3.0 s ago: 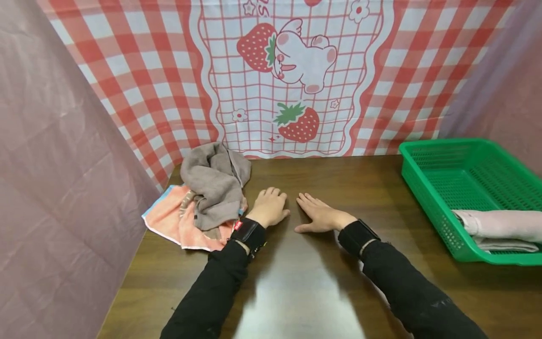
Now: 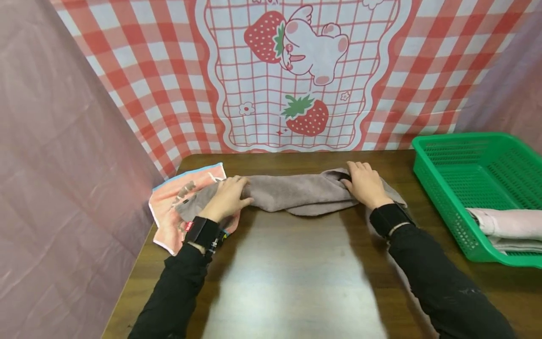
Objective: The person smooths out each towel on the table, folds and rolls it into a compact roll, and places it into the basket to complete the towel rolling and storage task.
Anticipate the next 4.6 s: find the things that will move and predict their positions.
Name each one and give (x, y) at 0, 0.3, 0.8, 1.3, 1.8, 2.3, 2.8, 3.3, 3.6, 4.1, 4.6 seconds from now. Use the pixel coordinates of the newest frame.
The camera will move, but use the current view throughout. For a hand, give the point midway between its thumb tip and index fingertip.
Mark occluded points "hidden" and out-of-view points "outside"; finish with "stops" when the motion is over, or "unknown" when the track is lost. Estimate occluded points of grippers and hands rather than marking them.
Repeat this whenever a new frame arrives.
gray-brown towel: (292, 193) (293, 195) (290, 203) (304, 210) (322, 206) (297, 224) (304, 221) (314, 199) (335, 188) (351, 180) (363, 173)
left hand: (258, 194) (264, 204) (268, 215) (316, 169) (317, 184) (322, 167) (321, 173) (296, 172) (271, 162) (244, 157) (244, 160)
right hand: (350, 173) (342, 170) (335, 158) (319, 148) (337, 129) (315, 173) (328, 169) (369, 137) (409, 127) (455, 109) (500, 96)

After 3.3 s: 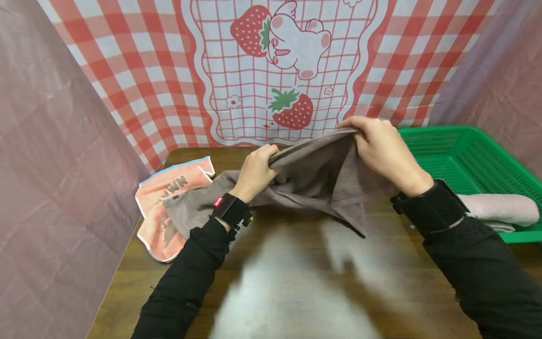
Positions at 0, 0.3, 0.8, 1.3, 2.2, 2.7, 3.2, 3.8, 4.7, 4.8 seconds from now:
gray-brown towel: (298, 179) (315, 169) (327, 162) (336, 154) (328, 145) (321, 154) (307, 194) (297, 214) (286, 214) (284, 214)
left hand: (282, 163) (259, 154) (232, 149) (232, 151) (194, 131) (168, 137) (131, 150) (188, 152) (185, 245) (183, 246)
right hand: (349, 128) (385, 119) (425, 102) (463, 91) (483, 85) (473, 93) (449, 124) (397, 139) (366, 204) (362, 199)

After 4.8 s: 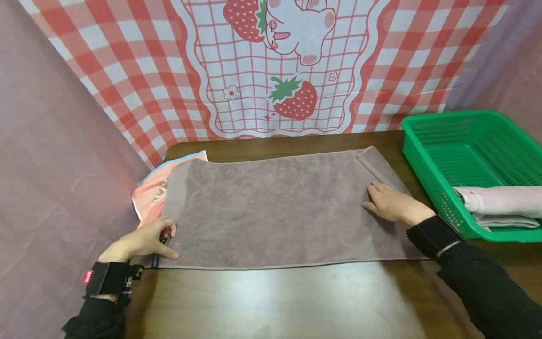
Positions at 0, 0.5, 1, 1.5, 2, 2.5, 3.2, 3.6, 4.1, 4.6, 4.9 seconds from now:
gray-brown towel: (286, 212) (285, 210) (291, 210) (293, 210) (292, 208) (291, 204) (296, 201) (294, 192) (291, 181) stops
left hand: (182, 247) (178, 246) (181, 264) (180, 255) (200, 258) (191, 249) (161, 220) (155, 190) (168, 163) (187, 148) (215, 171)
right hand: (370, 195) (390, 178) (413, 249) (416, 240) (415, 225) (422, 216) (436, 214) (433, 186) (422, 145) (403, 130) (369, 169)

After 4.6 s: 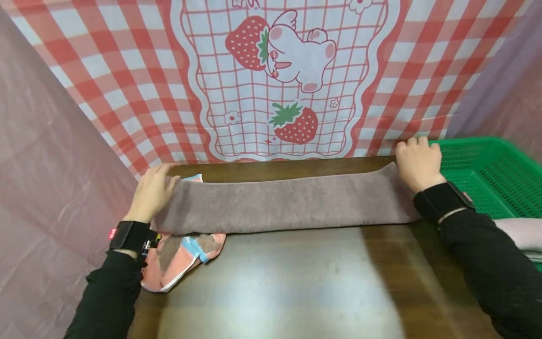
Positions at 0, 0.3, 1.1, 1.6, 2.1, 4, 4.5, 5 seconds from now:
gray-brown towel: (288, 203) (289, 204) (289, 206) (287, 205) (287, 204) (249, 210) (265, 207) (258, 209)
left hand: (186, 171) (214, 195) (241, 214) (287, 214) (292, 216) unknown
right hand: (407, 155) (373, 193) (408, 213) (405, 210) (400, 188) (231, 153) (204, 211) (271, 179)

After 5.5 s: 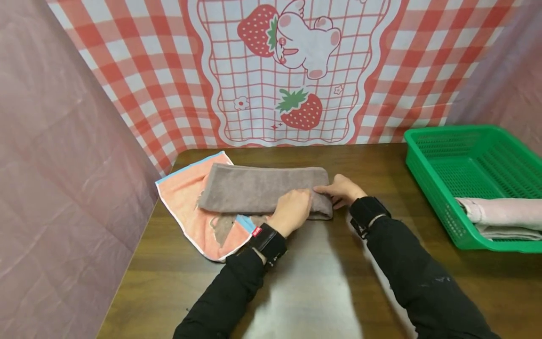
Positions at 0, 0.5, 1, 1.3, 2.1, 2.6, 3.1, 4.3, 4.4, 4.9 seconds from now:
gray-brown towel: (265, 190) (268, 190) (258, 190) (259, 188) (265, 188) (284, 185) (275, 184) (278, 183) (278, 183) (259, 182)
orange bear-print towel: (197, 207) (197, 207) (197, 207) (197, 207) (197, 207) (216, 192) (220, 192) (244, 213) stops
left hand: (312, 199) (312, 196) (294, 197) (285, 197) (290, 191) (309, 192) (293, 198) (285, 185) (284, 185) (267, 193)
right hand: (326, 192) (320, 181) (293, 179) (290, 185) (311, 185) (316, 174) (288, 178) (300, 183) (297, 181) (265, 172)

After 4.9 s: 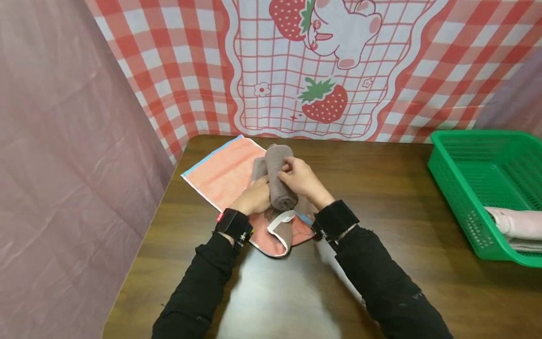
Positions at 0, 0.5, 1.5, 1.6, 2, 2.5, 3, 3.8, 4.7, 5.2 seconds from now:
gray-brown towel: (278, 176) (265, 180) (271, 180) (270, 180) (275, 181) (309, 193) (344, 184) (497, 173) (527, 178) (508, 198)
left hand: (285, 188) (257, 178) (263, 178) (261, 177) (265, 168) (305, 192) (338, 179) (459, 164) (506, 173) (493, 203)
right hand: (286, 167) (263, 172) (284, 182) (282, 181) (285, 183) (318, 183) (367, 161) (523, 146) outside (520, 182)

